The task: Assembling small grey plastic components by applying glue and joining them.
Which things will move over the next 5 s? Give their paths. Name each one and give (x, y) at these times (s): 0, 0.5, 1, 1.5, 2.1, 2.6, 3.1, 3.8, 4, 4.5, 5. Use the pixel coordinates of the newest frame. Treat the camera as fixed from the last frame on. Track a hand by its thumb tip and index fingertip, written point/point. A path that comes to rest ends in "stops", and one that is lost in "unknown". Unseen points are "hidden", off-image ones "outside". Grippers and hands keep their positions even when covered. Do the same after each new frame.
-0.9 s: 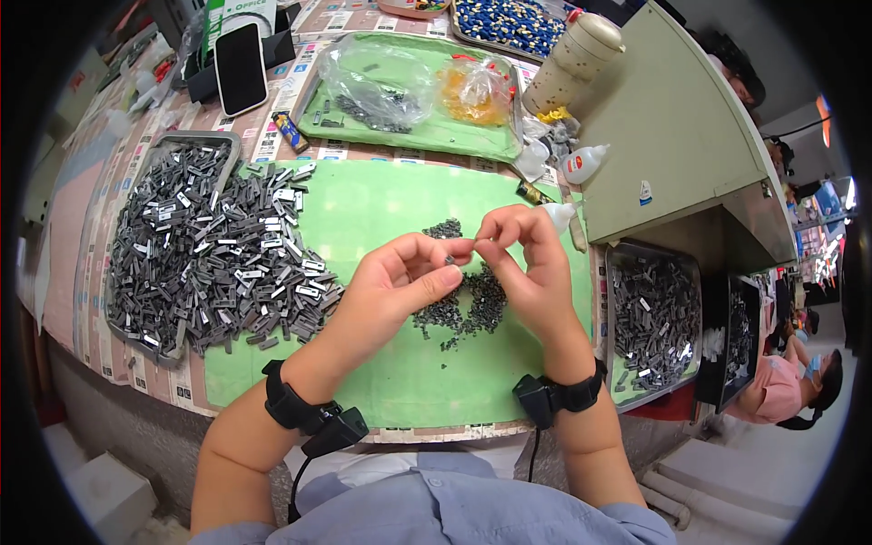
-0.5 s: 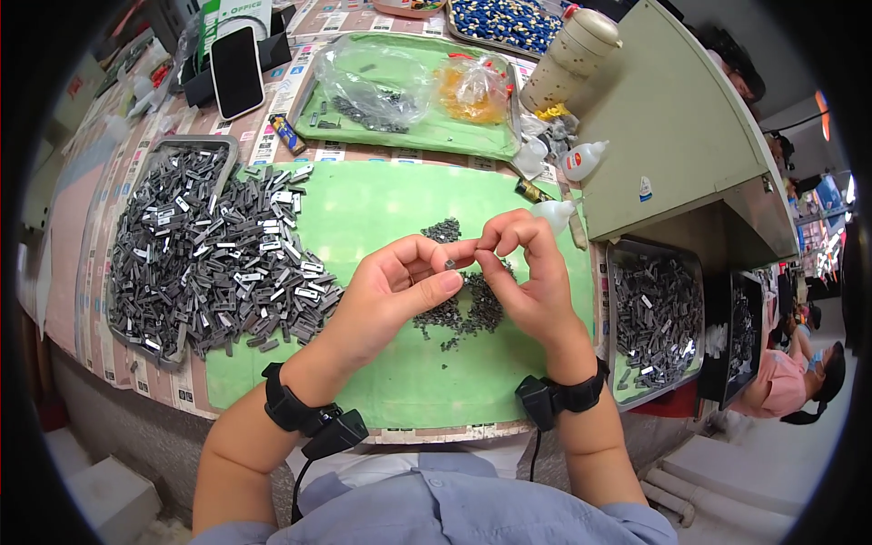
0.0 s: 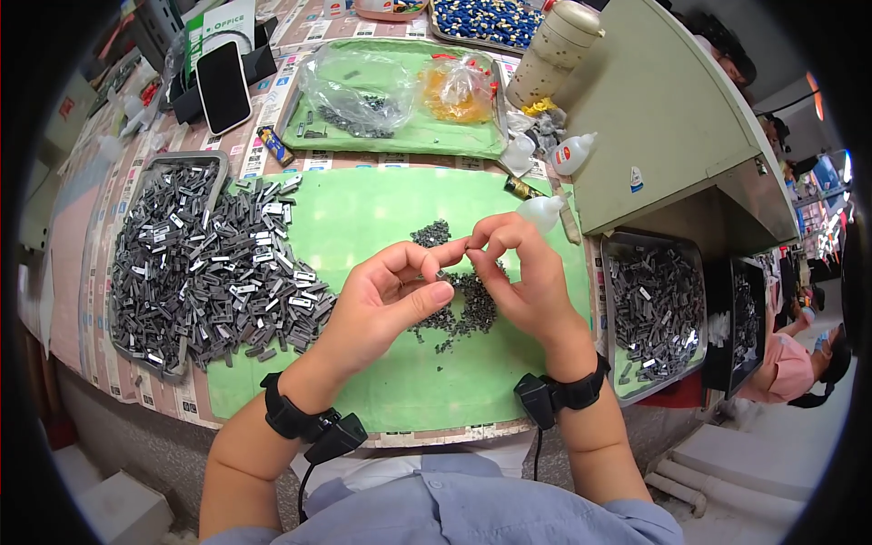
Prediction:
small grey oblong plastic piece: (469, 247) (462, 280) (455, 280) (453, 279) (450, 281) (452, 278) (451, 280) (451, 288) (449, 276) (446, 284) hidden
left hand: (448, 288)/(437, 284) (450, 293)/(440, 279) (451, 296)/(445, 278) (450, 296)/(445, 279) (447, 292)/(441, 283) (446, 287)/(444, 278) (442, 291)/(441, 279) (439, 294)/(443, 286) (440, 290)/(438, 282) (438, 294)/(436, 288) (422, 288)/(419, 287)
right hand: (481, 259)/(495, 249) (475, 283)/(496, 283) (469, 287)/(490, 289) (467, 288)/(487, 286) (472, 288)/(478, 289) (476, 282)/(490, 287) (465, 280)/(483, 273) (463, 287)/(480, 282) (461, 280)/(486, 280) (463, 285)/(483, 289) (440, 283)/(452, 281)

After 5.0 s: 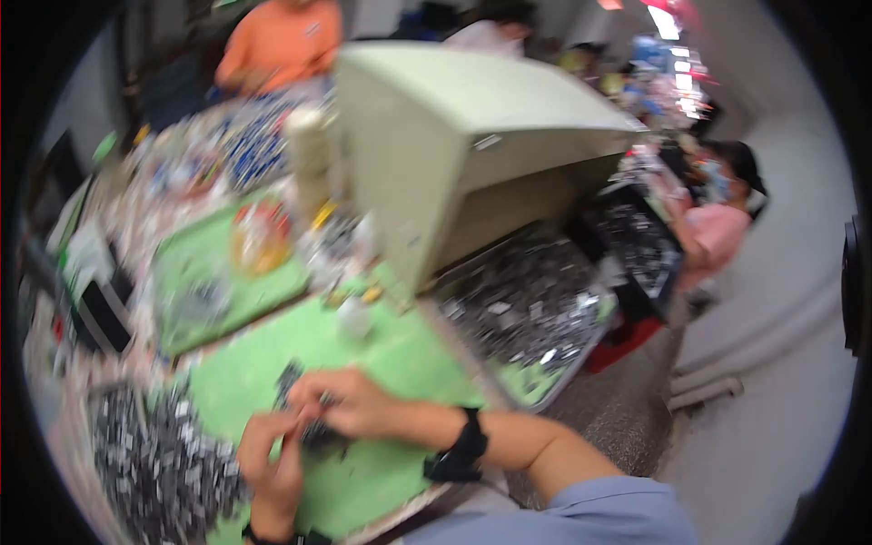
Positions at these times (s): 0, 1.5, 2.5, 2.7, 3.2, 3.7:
left hand: (305, 422)/(298, 424) (306, 416)/(301, 413) (305, 414)/(299, 411) (304, 413)/(298, 411) (350, 494)/(340, 474) outside
right hand: (317, 411)/(321, 406) (316, 403)/(318, 402) (315, 409)/(312, 405) (314, 408)/(311, 404) (310, 395)/(307, 386) (328, 371)/(328, 361)

